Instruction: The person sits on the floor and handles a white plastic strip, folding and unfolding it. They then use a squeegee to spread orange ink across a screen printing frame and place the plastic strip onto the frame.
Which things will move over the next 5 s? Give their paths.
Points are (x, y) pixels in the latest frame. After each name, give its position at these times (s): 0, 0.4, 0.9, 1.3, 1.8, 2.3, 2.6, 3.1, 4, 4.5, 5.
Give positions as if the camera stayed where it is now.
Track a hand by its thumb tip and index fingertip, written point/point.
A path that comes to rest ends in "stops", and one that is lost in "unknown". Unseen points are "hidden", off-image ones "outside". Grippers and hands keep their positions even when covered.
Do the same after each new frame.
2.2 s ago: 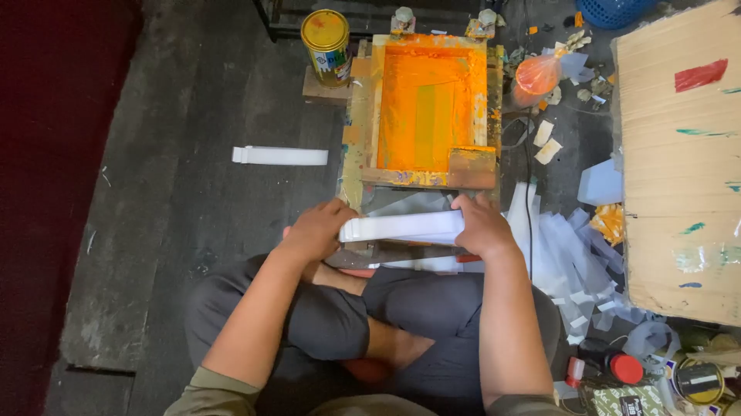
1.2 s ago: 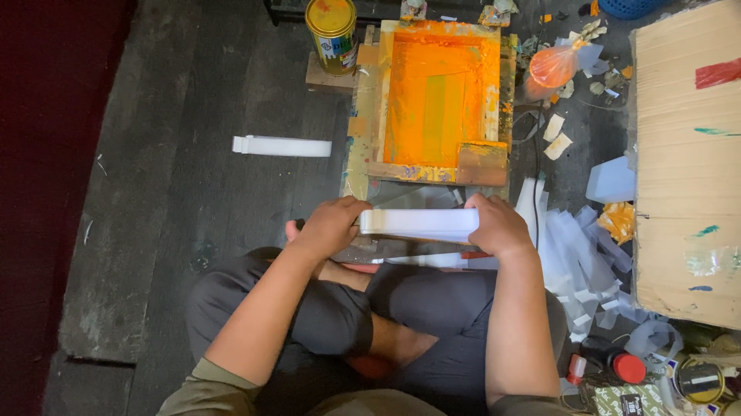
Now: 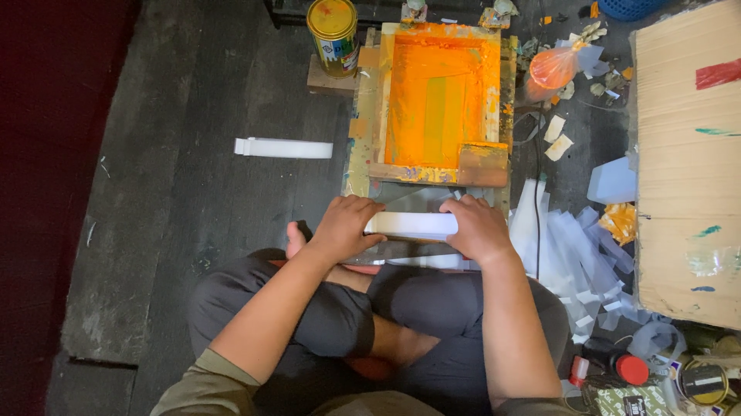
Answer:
translucent white plastic strip: hidden hidden (423, 211) (416, 205) (406, 215) (412, 224) (416, 224) (406, 222) (455, 269) (423, 275) (404, 169)
left hand: (382, 239)/(383, 207) (381, 238)/(382, 212) (379, 224)/(381, 198) (371, 210)/(367, 185) (353, 211)/(348, 196) (356, 222)/(350, 209) (360, 224)/(353, 211) (354, 221)/(352, 210) (390, 268)/(382, 258) (352, 270)/(350, 267) (332, 164)/(328, 166)
right hand: (449, 240)/(445, 215) (450, 236)/(447, 217) (449, 230)/(445, 203) (442, 222)/(446, 192) (453, 225)/(450, 193) (446, 239)/(448, 228) (451, 233)/(449, 213) (443, 226)/(434, 199) (409, 246)/(402, 228) (397, 266)/(389, 251) (456, 171)/(453, 168)

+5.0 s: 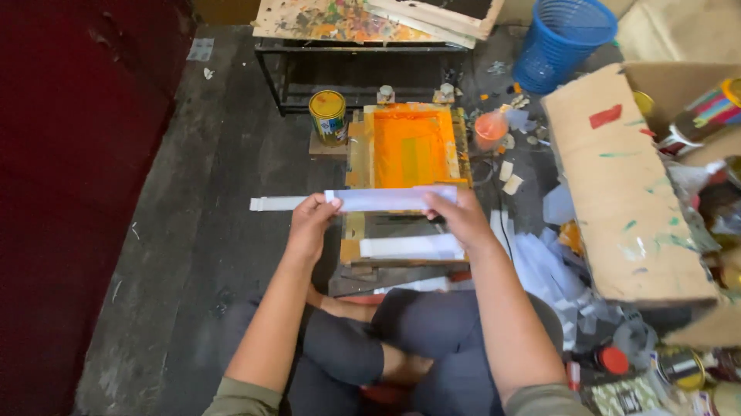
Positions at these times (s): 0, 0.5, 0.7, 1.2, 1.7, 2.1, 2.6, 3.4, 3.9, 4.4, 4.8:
translucent white plastic strip: (390, 199) (389, 195) (379, 195) (345, 218) (358, 224) (397, 203) (396, 201) (400, 202) (406, 202) (412, 206) (433, 215)
left hand: (339, 201)/(335, 204) (342, 194)/(340, 198) (330, 193)/(330, 197) (375, 216)/(380, 206) (380, 221)/(374, 226) (353, 203)/(363, 211) (347, 204)/(343, 202) (346, 210)/(343, 211) (353, 213)/(350, 206) (355, 215)/(353, 208) (374, 227)/(374, 217)
right hand: (426, 195)/(424, 194) (435, 190)/(430, 187) (428, 196)/(422, 188) (397, 219)/(392, 208) (397, 224)/(393, 214) (449, 204)/(444, 196) (446, 201)/(444, 194) (456, 196)/(451, 194) (449, 195)/(460, 187) (441, 199)/(443, 186) (421, 208)/(421, 196)

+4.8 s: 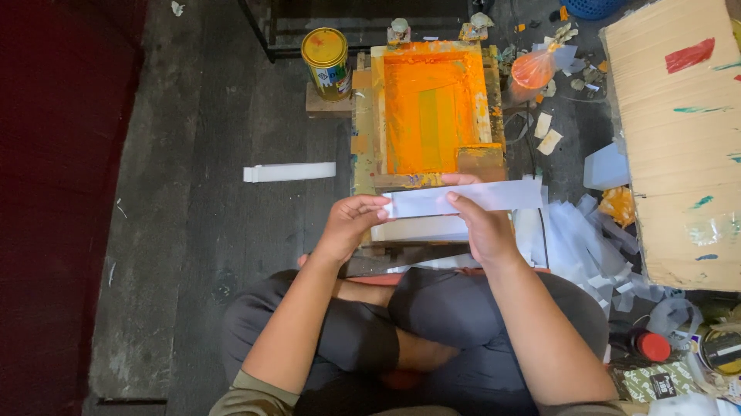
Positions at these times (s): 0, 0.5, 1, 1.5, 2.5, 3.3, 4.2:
translucent white plastic strip: (462, 199) (477, 202) (473, 203) (471, 204) (435, 210) (395, 204) (379, 196)
left hand: (388, 213)/(387, 199) (401, 237)/(406, 208) (402, 248)/(411, 213) (398, 245)/(412, 219) (373, 194)/(363, 205) (333, 182)/(329, 203) (320, 179)/(314, 193)
right hand: (449, 194)/(448, 175) (427, 209)/(422, 192) (422, 213)/(415, 203) (424, 213)/(418, 203) (425, 209)/(419, 195) (427, 208)/(421, 192) (435, 203)/(424, 184)

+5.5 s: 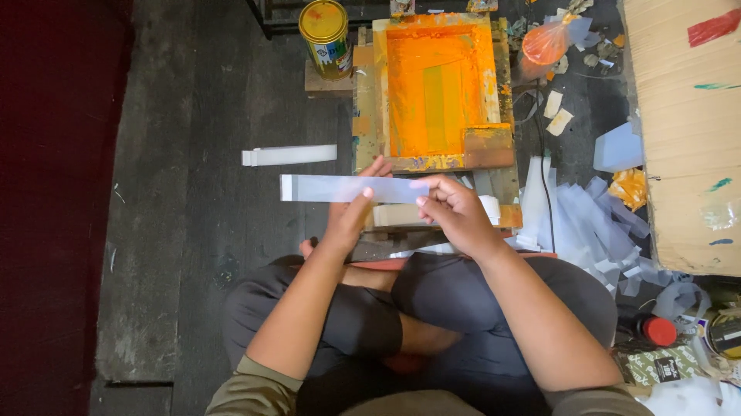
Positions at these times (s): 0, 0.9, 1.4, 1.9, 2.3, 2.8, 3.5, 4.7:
translucent white plastic strip: (354, 188) (370, 210) (362, 211) (359, 213) (365, 216) (387, 205) (420, 191) (426, 181)
left hand: (372, 189)/(381, 157) (413, 214)/(418, 191) (409, 210)/(419, 199) (404, 206)/(418, 198) (402, 203)/(417, 197) (397, 202)/(410, 199) (394, 200)/(404, 197) (377, 190)/(386, 192)
right hand: (420, 199)/(412, 187) (406, 219)/(402, 228) (402, 223)/(403, 231) (413, 219)/(415, 227) (430, 211)/(432, 218) (448, 198)/(454, 206) (471, 187)/(479, 195) (480, 183)/(488, 189)

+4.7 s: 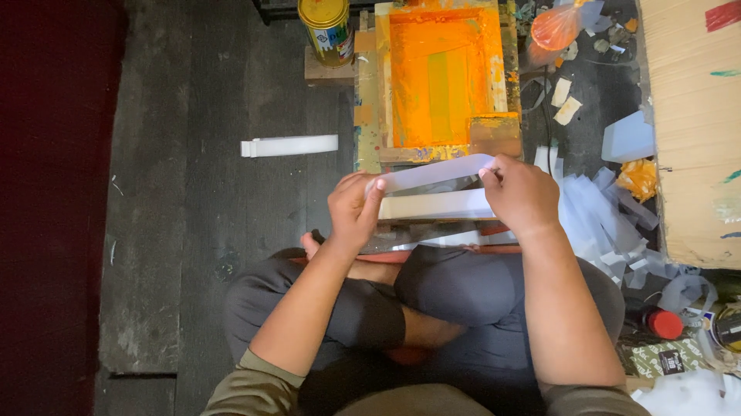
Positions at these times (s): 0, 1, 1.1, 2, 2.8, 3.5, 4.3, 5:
translucent white plastic strip: (430, 173) (425, 158) (426, 155) (431, 151) (435, 152) (435, 152) (434, 167) (449, 170)
left hand: (379, 183)/(389, 184) (364, 168)/(364, 165) (365, 167)/(364, 163) (365, 169)/(363, 161) (364, 174)/(365, 161) (361, 179)/(367, 163) (362, 177)/(370, 170) (394, 208)/(398, 193)
right hand: (485, 174)/(493, 181) (488, 162)/(489, 164) (489, 158)/(490, 158) (498, 148)/(496, 145) (504, 147)/(504, 141) (503, 146)/(505, 141) (502, 149)/(503, 141) (509, 135)/(513, 131)

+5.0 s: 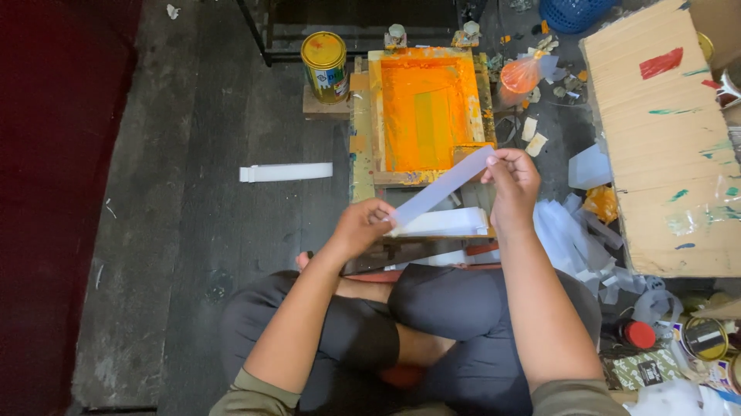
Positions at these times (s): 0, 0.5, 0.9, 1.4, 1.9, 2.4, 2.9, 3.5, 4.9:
translucent white plastic strip: (440, 190) (446, 221) (418, 238) (407, 237) (416, 226) (429, 228) (428, 163) (429, 156) (423, 158)
wooden screen printing frame with orange ink: (427, 116) (427, 116) (427, 116) (427, 116) (429, 118) (429, 109) (434, 87) stops
wooden squeegee: (469, 155) (469, 155) (469, 155) (469, 155) (467, 163) (478, 143) (496, 100) stops
left hand: (391, 225)/(393, 212) (427, 282)/(437, 265) (407, 279)/(418, 259) (397, 271)/(408, 247) (409, 261)/(418, 242) (426, 262)/(434, 240) (424, 191)/(417, 166) (445, 213)/(431, 184) (444, 209)/(433, 185)
right hand: (490, 159)/(493, 155) (466, 167)/(469, 171) (447, 180)/(451, 178) (447, 180)/(455, 150) (456, 195)/(450, 151) (465, 172)/(465, 135) (476, 128)/(491, 102) (475, 124)/(489, 100) (475, 130)/(490, 105)

